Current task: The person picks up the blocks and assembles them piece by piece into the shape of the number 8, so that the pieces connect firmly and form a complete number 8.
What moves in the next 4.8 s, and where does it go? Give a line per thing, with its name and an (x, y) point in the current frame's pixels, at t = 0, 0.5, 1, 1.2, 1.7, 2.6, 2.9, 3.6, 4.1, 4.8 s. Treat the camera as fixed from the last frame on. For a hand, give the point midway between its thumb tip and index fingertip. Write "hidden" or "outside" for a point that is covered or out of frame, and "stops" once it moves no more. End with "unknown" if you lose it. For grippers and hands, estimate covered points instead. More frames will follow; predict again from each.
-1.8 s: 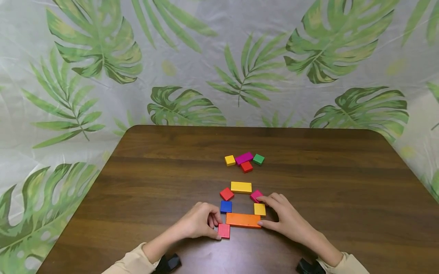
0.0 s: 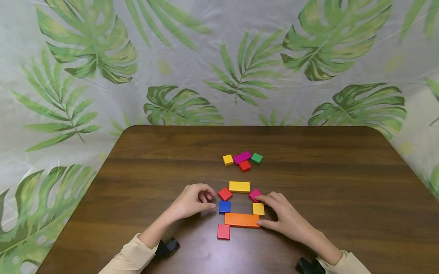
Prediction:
yellow square block: (228, 160) (228, 160) (228, 160) (228, 160) (221, 168) (206, 192) (202, 199) (199, 230) (203, 245) (216, 252)
left hand: (219, 201) (223, 165) (229, 160) (230, 160) (223, 168) (207, 193) (205, 200) (201, 232) (205, 246) (213, 250)

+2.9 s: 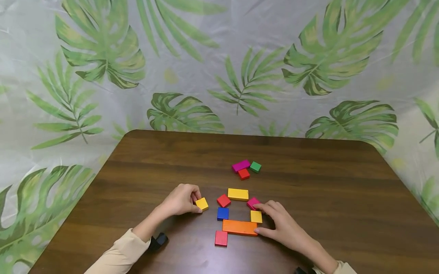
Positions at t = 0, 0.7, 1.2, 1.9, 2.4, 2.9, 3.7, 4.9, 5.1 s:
yellow square block: (202, 204) (198, 234) (201, 249) (214, 257) (219, 255) stops
left hand: (204, 205) (200, 237) (203, 251) (211, 255) (216, 255) (220, 259) (221, 258) (222, 248) (223, 224)

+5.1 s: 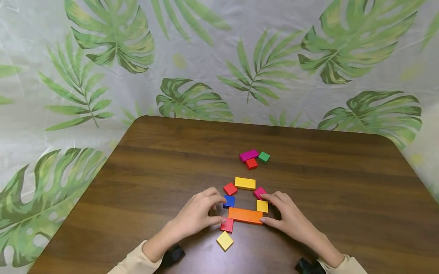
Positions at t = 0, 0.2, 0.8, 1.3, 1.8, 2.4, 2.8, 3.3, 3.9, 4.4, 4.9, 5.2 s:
green square block: (264, 157) (264, 157) (264, 157) (264, 157) (264, 157) (264, 157) (264, 159) (270, 165) (281, 177) (285, 194) (286, 214) (281, 228)
right hand: (261, 206) (262, 207) (262, 207) (263, 206) (275, 178) (268, 153) (266, 157) (274, 166) (286, 179) (289, 195) (290, 215) (284, 229)

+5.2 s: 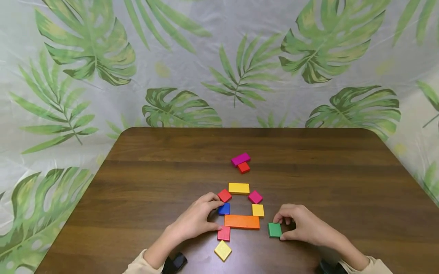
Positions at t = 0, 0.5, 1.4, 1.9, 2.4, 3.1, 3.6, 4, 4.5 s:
green square block: (275, 230) (266, 237) (261, 235) stops
red square block: (244, 167) (244, 167) (244, 167) (244, 167) (244, 167) (243, 167) (247, 168) (259, 173) (275, 190)
right hand: (279, 230) (271, 238) (265, 235) (267, 223) (261, 180) (246, 167) (248, 169) (260, 174) (275, 189)

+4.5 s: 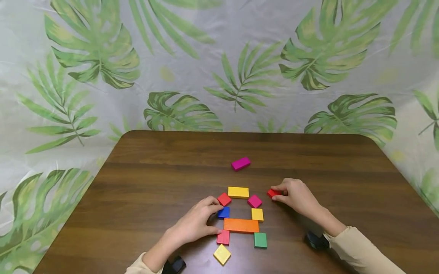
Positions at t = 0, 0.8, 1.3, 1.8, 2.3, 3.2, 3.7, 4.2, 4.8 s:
red square block: (274, 193) (283, 219) (283, 233) (279, 252) (268, 260) stops
right hand: (274, 192) (284, 220) (283, 235) (280, 254) (269, 262) (266, 260) (265, 260) (266, 255) (265, 198)

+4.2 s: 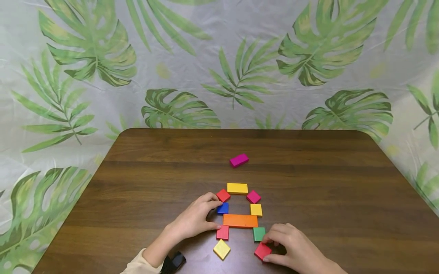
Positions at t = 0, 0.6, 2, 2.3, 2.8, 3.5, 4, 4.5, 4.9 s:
magenta rectangular block: (239, 161) (239, 161) (241, 162) (250, 166) (266, 178) (285, 202) (296, 230) (296, 257) outside
right hand: (264, 249) (264, 194) (248, 161) (256, 167) (273, 180) (293, 204) (303, 232) (303, 258) outside

